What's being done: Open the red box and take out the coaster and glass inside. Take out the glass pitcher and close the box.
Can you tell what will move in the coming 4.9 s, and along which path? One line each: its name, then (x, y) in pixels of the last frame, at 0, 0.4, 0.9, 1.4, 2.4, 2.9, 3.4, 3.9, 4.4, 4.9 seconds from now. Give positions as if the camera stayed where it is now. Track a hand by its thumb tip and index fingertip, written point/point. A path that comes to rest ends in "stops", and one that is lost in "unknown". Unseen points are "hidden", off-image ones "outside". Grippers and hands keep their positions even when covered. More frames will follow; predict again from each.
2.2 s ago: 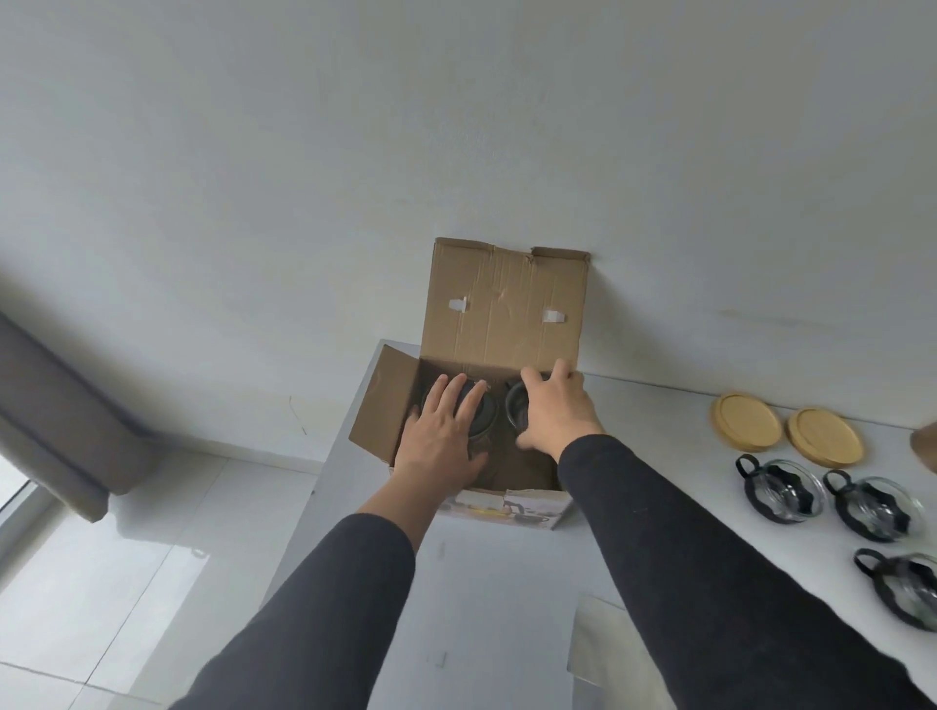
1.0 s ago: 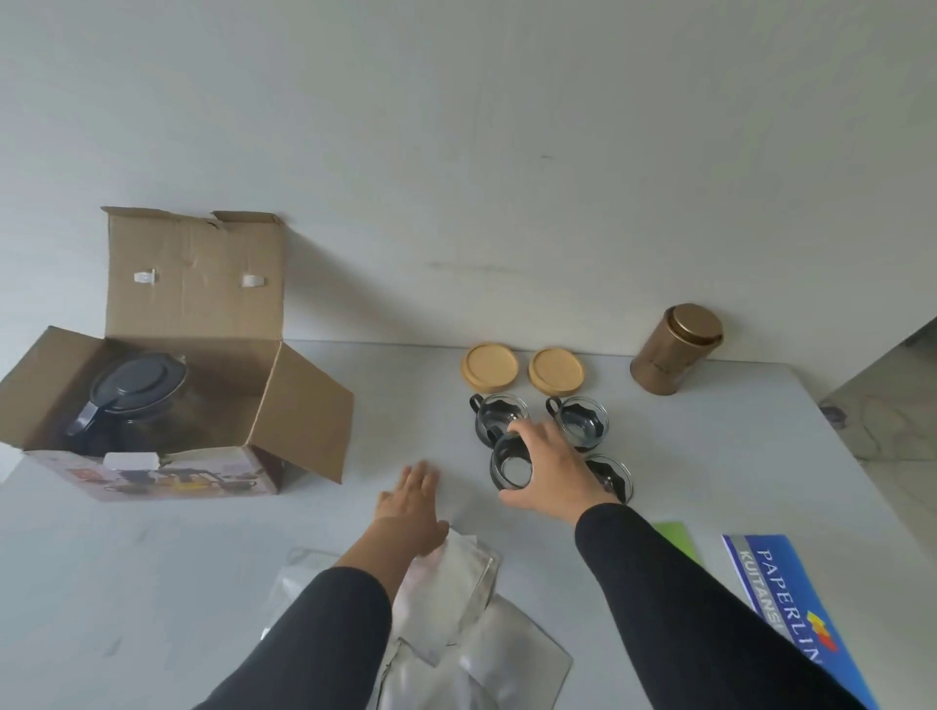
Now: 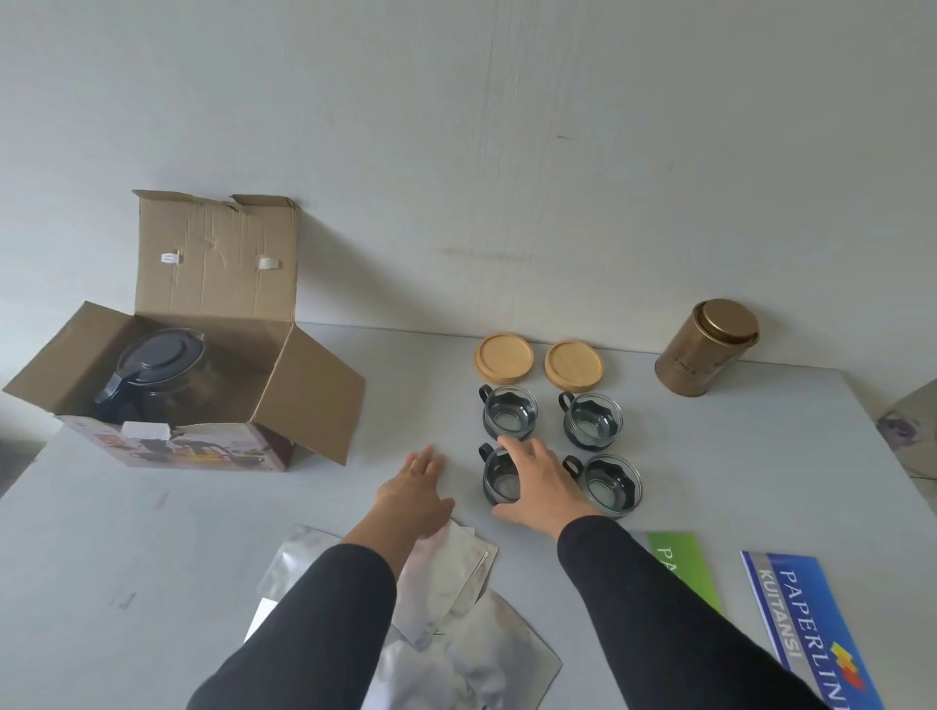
red cardboard box: (198, 384) (198, 384) (198, 384) (198, 384) (231, 377) (216, 393) (216, 378) (218, 381) (210, 379) (222, 383)
glass pitcher with black lid: (164, 373) (164, 373) (164, 373) (164, 373) (155, 356) (157, 321) (292, 274) (404, 356) (421, 375) (419, 377)
left hand: (450, 493)/(438, 447) (452, 488)/(439, 448) (400, 428)/(402, 401) (107, 367)/(133, 340) (71, 381)/(82, 368) (70, 387)/(83, 374) (253, 365)/(247, 365) (277, 393)/(271, 406) (278, 384)/(265, 405) (124, 388)/(101, 348)
right hand: (496, 505)/(498, 437) (492, 495)/(500, 426) (426, 415)/(439, 372) (147, 387)/(183, 369) (89, 374)/(122, 397) (129, 294)/(147, 309) (305, 238)/(301, 305) (410, 350)/(402, 391) (430, 376)/(424, 409) (329, 399)/(334, 439)

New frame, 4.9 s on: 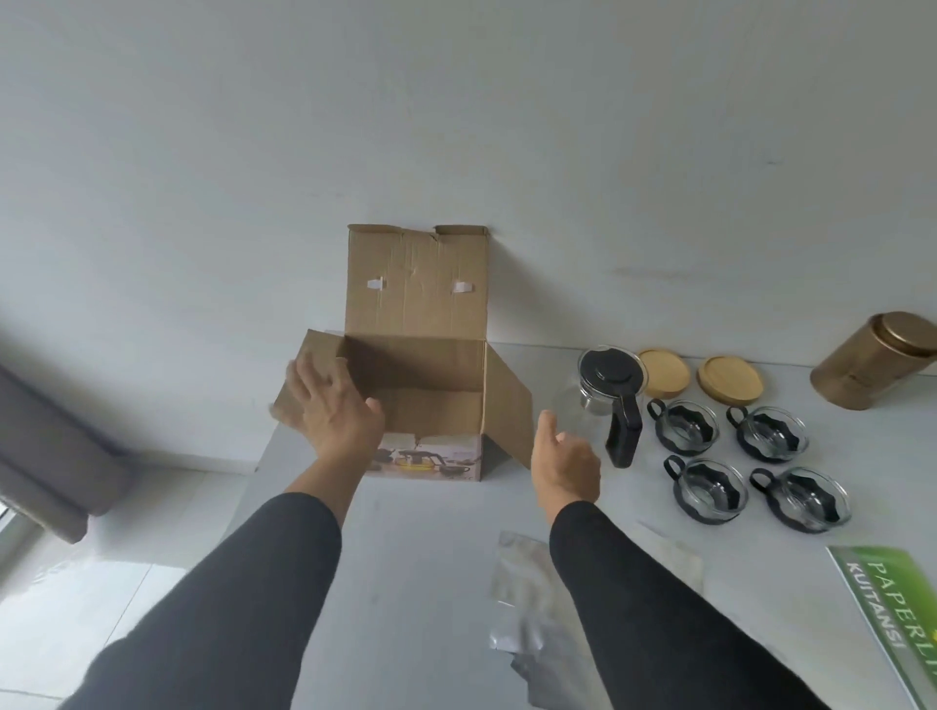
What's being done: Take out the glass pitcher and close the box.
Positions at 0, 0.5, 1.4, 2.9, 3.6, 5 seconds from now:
red cardboard box: (414, 398) (375, 384) (385, 388) (373, 397) (371, 395) (386, 341)
left hand: (363, 403)/(341, 367) (269, 399)/(247, 369) (287, 278)/(320, 311) (285, 401)/(287, 384) (286, 403)/(290, 378) (346, 322)/(331, 283)
right hand: (553, 413)/(545, 450) (457, 417)/(463, 429) (445, 290)/(449, 305) (384, 424)/(389, 415) (350, 437)/(353, 433) (387, 369)/(411, 324)

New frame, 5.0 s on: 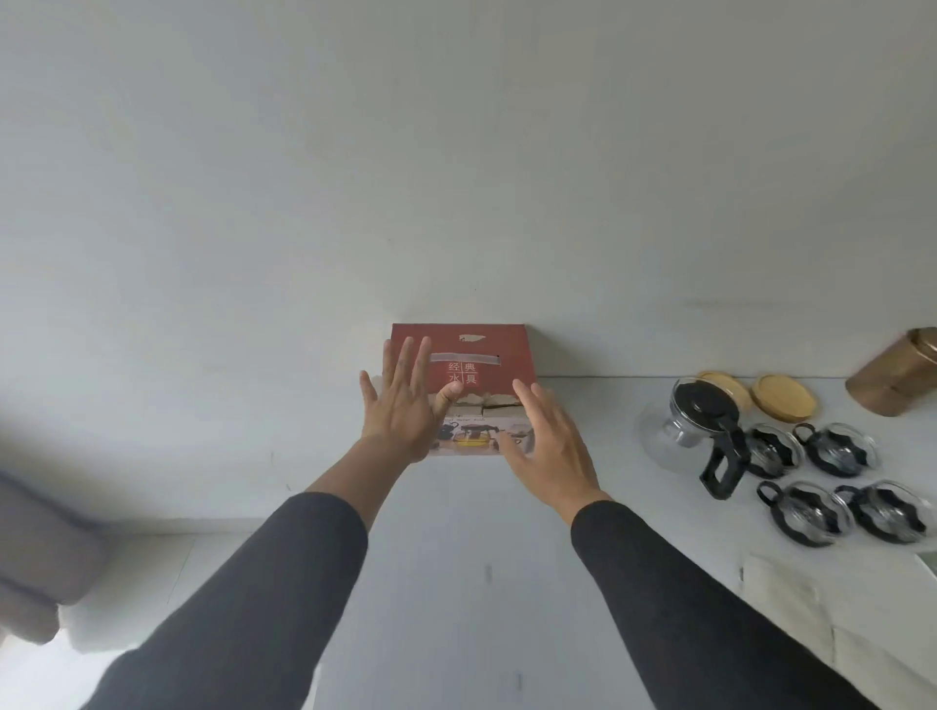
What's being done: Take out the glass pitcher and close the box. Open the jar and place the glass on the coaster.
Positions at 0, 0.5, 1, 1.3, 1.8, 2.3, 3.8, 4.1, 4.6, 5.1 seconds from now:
bronze jar lid: (925, 343) (925, 343) (925, 343) (925, 343) (925, 343) (925, 343) outside outside (922, 453) (936, 447)
left hand: (456, 382)/(422, 337) (598, 377)/(545, 331) (857, 449)/(781, 390) (900, 444)/(819, 393) outside/(876, 391) outside/(917, 360) (932, 397)/(867, 372) (886, 456)/(860, 425) (921, 457)/(894, 438) (881, 504)/(853, 488)
right hand: (501, 428)/(517, 377) (646, 448)/(649, 392) (901, 486)/(892, 444) outside outside outside outside outside (926, 466)/(919, 435) (923, 440)/(912, 412)

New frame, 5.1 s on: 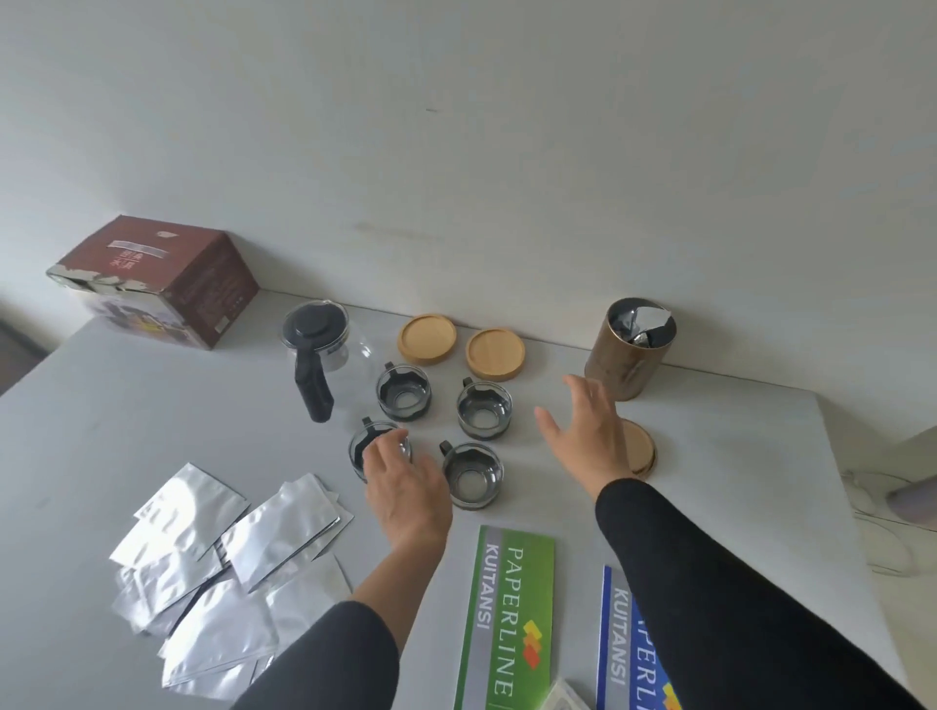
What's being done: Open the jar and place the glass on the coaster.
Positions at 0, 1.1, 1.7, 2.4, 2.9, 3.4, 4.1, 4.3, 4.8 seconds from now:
glass cup with black handle: (485, 408) (552, 455) (563, 498) (563, 498) (563, 498) (563, 498) (558, 488) (560, 467) (517, 350)
round wooden coaster: (495, 351) (495, 351) (495, 351) (485, 346) (475, 385) (481, 416) stops
left hand: (414, 452)/(403, 431) (410, 494)/(363, 494) (405, 501)/(362, 489) stops
right hand: (540, 410)/(564, 382) (523, 466)/(550, 428) (527, 431)/(545, 410) (465, 362)/(491, 330) (466, 413)/(471, 365) (471, 439)/(474, 388) (520, 515)/(567, 457) (524, 491)/(575, 434) (487, 370)/(528, 323)

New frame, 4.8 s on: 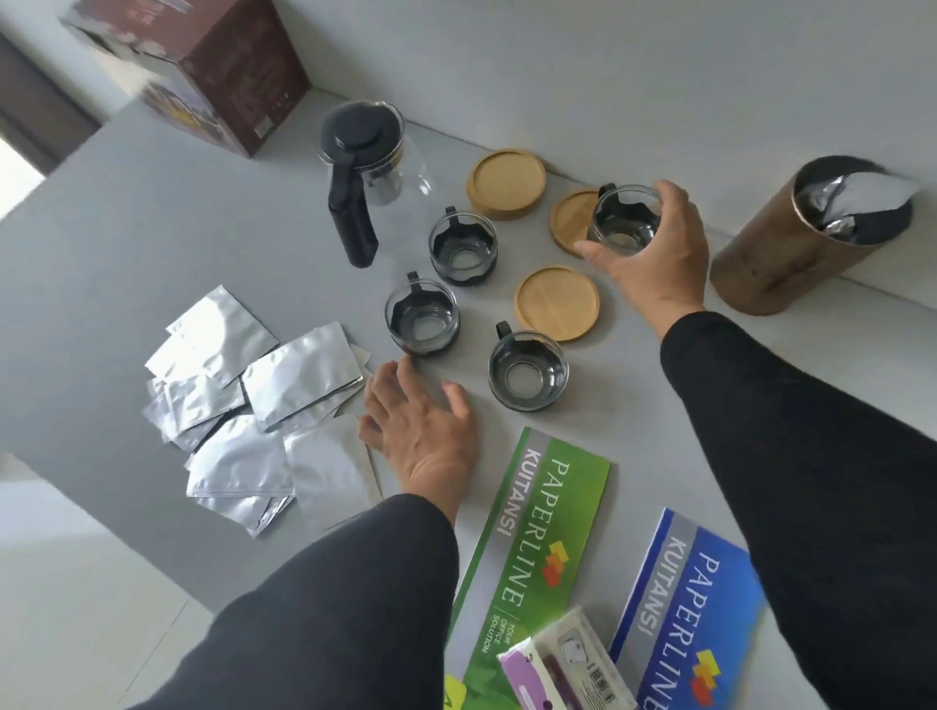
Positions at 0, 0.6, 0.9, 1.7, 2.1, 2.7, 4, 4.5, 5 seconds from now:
glass cup with black handle: (463, 246) (463, 246) (463, 246) (463, 246) (463, 246) (463, 246) (463, 246) (475, 241) (507, 285)
glass cup with black handle: (627, 221) (600, 209) stops
glass cup with black handle: (527, 370) (527, 370) (527, 370) (545, 347) (573, 295) (569, 300) (540, 280) stops
left hand: (444, 381)/(403, 357) (446, 382)/(404, 358) (449, 384)/(405, 360) (444, 385)/(405, 359) (444, 385)/(406, 359) (446, 385)/(409, 361) (355, 315)/(337, 286) stops
right hand: (578, 242)/(655, 183) (560, 234)/(627, 171) (580, 250)/(643, 199) (503, 364)/(564, 304) (533, 315)/(588, 253) (535, 314)/(594, 253) (416, 241)/(482, 188) (434, 244)/(475, 191) (461, 295)/(512, 235)

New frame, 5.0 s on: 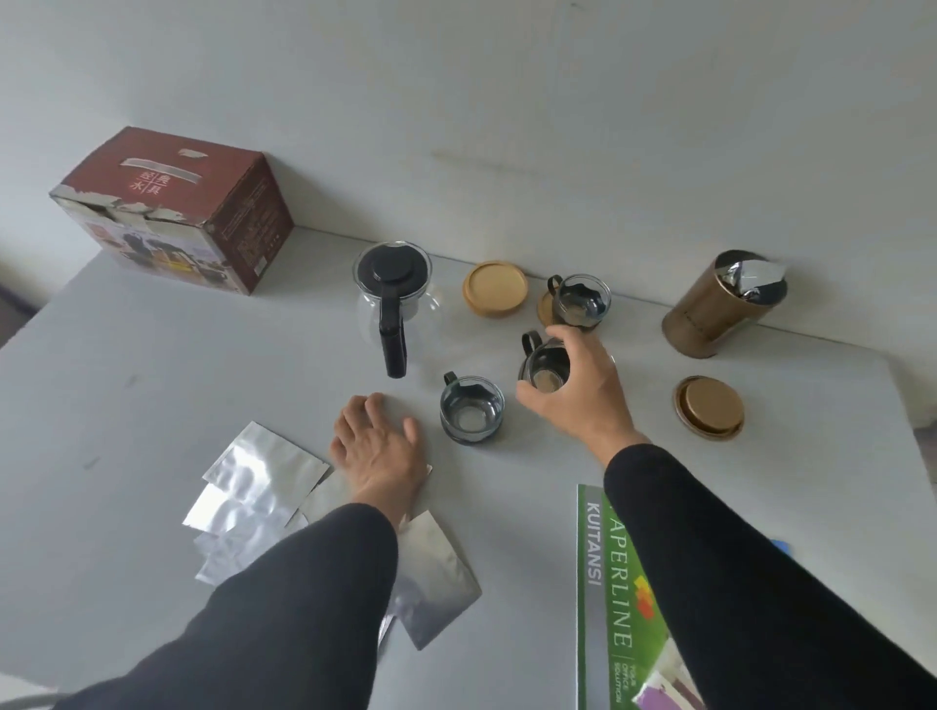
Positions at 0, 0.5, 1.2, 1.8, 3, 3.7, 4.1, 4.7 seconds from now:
glass cup with black handle: (548, 369) (560, 464) (557, 468) (557, 468) (557, 468) (557, 468) (557, 464) (554, 440)
round wooden coaster: (495, 287) (495, 287) (495, 287) (494, 286) (487, 351) stops
left hand: (404, 418)/(381, 399) (406, 426)/(379, 399) (379, 384)/(364, 383) (369, 381)/(364, 380) (372, 378)/(366, 381) (373, 392)/(361, 380) (396, 409)/(380, 389) (396, 407)/(380, 386)
right hand: (519, 384)/(546, 331) (529, 478)/(561, 432) (537, 378)/(561, 352) (477, 306)/(509, 265) (480, 379)/(483, 314) (526, 369)/(546, 345) (524, 484)/(570, 438) (514, 464)/(565, 401)

